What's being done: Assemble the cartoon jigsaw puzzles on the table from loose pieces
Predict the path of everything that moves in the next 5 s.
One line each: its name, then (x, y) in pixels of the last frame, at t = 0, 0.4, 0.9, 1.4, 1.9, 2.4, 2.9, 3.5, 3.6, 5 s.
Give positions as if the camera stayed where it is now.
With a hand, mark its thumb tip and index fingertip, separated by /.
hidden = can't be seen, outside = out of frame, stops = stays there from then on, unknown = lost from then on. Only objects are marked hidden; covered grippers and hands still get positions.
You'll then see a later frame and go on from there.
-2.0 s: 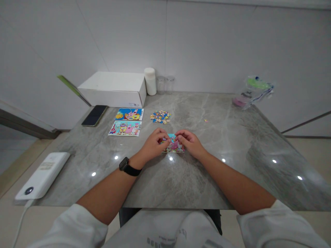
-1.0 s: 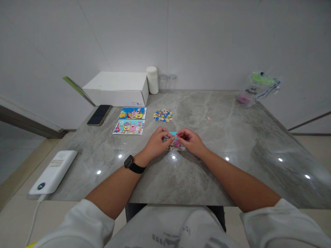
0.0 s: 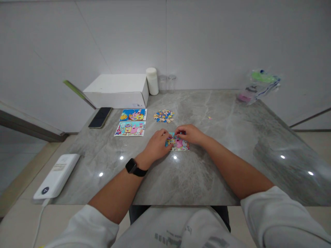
small yellow-pink puzzle piece: (210, 118) (210, 118) (210, 118) (210, 118) (210, 118) (210, 118) (210, 118) (203, 121) (204, 118) (183, 138)
left hand: (172, 144)/(173, 139) (173, 146)/(173, 140) (173, 146)/(175, 139) (173, 146)/(175, 140) (173, 146)/(175, 140) (174, 146)/(174, 139) (171, 140)/(173, 138) (169, 137)/(171, 133) (169, 137)/(171, 133) (170, 138)/(170, 139)
right hand: (178, 136)/(175, 137) (177, 136)/(174, 137) (177, 137)/(174, 137) (176, 137)/(175, 136) (177, 135)/(176, 134) (176, 136)/(175, 136) (212, 114)/(209, 111) (205, 120)/(204, 120) (205, 118)/(204, 118) (179, 139)/(177, 136)

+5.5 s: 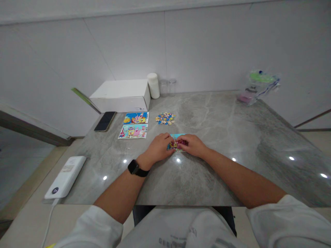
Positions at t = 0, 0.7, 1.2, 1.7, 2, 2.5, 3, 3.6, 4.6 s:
assembled cartoon jigsaw puzzle: (176, 143) (176, 143) (176, 143) (176, 143) (176, 143) (174, 143) (176, 143) (213, 136) (217, 126)
left hand: (175, 150)/(174, 145) (175, 150)/(175, 145) (174, 149)/(176, 148) (174, 146)/(176, 147) (167, 136)/(168, 133) (163, 149)/(164, 140) (167, 152)/(167, 143) (203, 144)/(203, 136) (213, 128)/(211, 125)
right hand: (179, 146)/(175, 144) (178, 146)/(175, 144) (178, 144)/(176, 142) (183, 137)/(180, 135) (189, 131)/(185, 129) (189, 148)/(186, 142) (189, 151)/(186, 144) (227, 144)/(222, 139) (233, 128)/(229, 124)

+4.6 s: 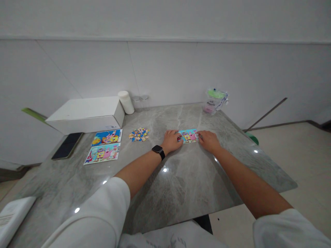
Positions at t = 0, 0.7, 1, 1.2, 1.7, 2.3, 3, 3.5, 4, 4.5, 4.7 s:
light blue cartoon picture card: (103, 154) (103, 154) (103, 154) (105, 153) (105, 153) (95, 152) (103, 147) (104, 146) (104, 142) stops
dark blue cartoon picture card: (107, 137) (107, 137) (107, 137) (107, 137) (106, 138) (108, 145) (109, 155) (105, 166) (104, 164) (105, 160) (105, 158)
left hand: (183, 140)/(182, 137) (133, 144)/(134, 138) (107, 153)/(108, 148) (104, 161)/(108, 154) (100, 162)/(100, 153) (101, 156)/(96, 146) (108, 158)/(108, 153) (107, 168)/(105, 158) (105, 160)/(106, 155) (107, 156)/(109, 151) (107, 155)/(109, 150)
right hand: (200, 138)/(197, 134) (172, 133)/(169, 132) (132, 142)/(131, 140) (114, 145)/(115, 143) (111, 142)/(110, 141) (111, 153)/(111, 152) (112, 155)/(113, 148) (111, 154)/(113, 148) (111, 157)/(113, 152) (112, 156)/(114, 148) (112, 156)/(114, 147)

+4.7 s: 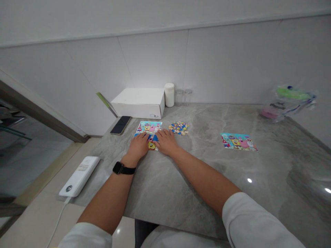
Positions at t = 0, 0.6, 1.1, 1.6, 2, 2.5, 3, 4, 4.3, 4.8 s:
dark blue cartoon picture card: (150, 143) (143, 137) stops
pile of loose puzzle pieces: (179, 128) (179, 128) (184, 129) stops
left hand: (149, 140)/(150, 136) (167, 133)/(167, 125) (184, 134)/(187, 128) (181, 128)/(183, 124) (180, 125)/(181, 125) (182, 126)/(184, 124) (184, 121)/(185, 121) (179, 121)/(179, 121) (180, 122)/(181, 123) (179, 123)/(182, 123)
right hand: (153, 142)/(155, 134) (183, 122)/(183, 118) (190, 134)/(187, 129) (191, 137)/(188, 133) (193, 128)/(191, 126) (191, 126)/(190, 126) (201, 124)/(199, 123) (202, 127)/(201, 127) (206, 129)/(203, 128) (205, 126)/(202, 126)

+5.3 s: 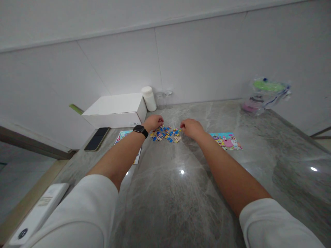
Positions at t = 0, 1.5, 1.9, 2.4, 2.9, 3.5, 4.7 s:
pile of loose puzzle pieces: (167, 134) (174, 137) (166, 135) (164, 134) (166, 134) (162, 135) (160, 134)
left hand: (162, 125)/(162, 123) (169, 134)/(169, 135) (151, 138)/(152, 135) (147, 141)/(149, 141) (155, 140)/(156, 137) (151, 140)/(155, 137) (155, 145)/(156, 145)
right hand: (184, 128)/(181, 128) (179, 138)/(176, 138) (178, 138)/(177, 138) (178, 138)/(178, 138) (180, 136)/(180, 137) (171, 139)/(170, 138) (164, 139)/(164, 138)

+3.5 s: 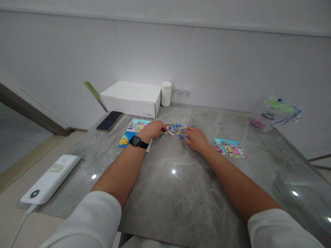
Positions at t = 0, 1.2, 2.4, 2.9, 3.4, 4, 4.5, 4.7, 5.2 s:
pile of loose puzzle pieces: (175, 130) (173, 129) (169, 132) (177, 131) (182, 133) (179, 133) stops
left hand: (163, 132)/(166, 131) (166, 138)/(167, 138) (157, 123)/(157, 123) (159, 126)/(160, 126) (175, 134)/(177, 134) (176, 134)/(178, 133) (170, 134)/(174, 133) (170, 135)/(173, 135) unknown
right hand: (184, 136)/(181, 134) (176, 134)/(175, 134) (169, 127)/(166, 126) (193, 127)/(192, 127) (192, 134)/(189, 131) (184, 136)/(180, 135) (185, 139)/(183, 137) (185, 139)/(182, 137) (188, 135)/(187, 135)

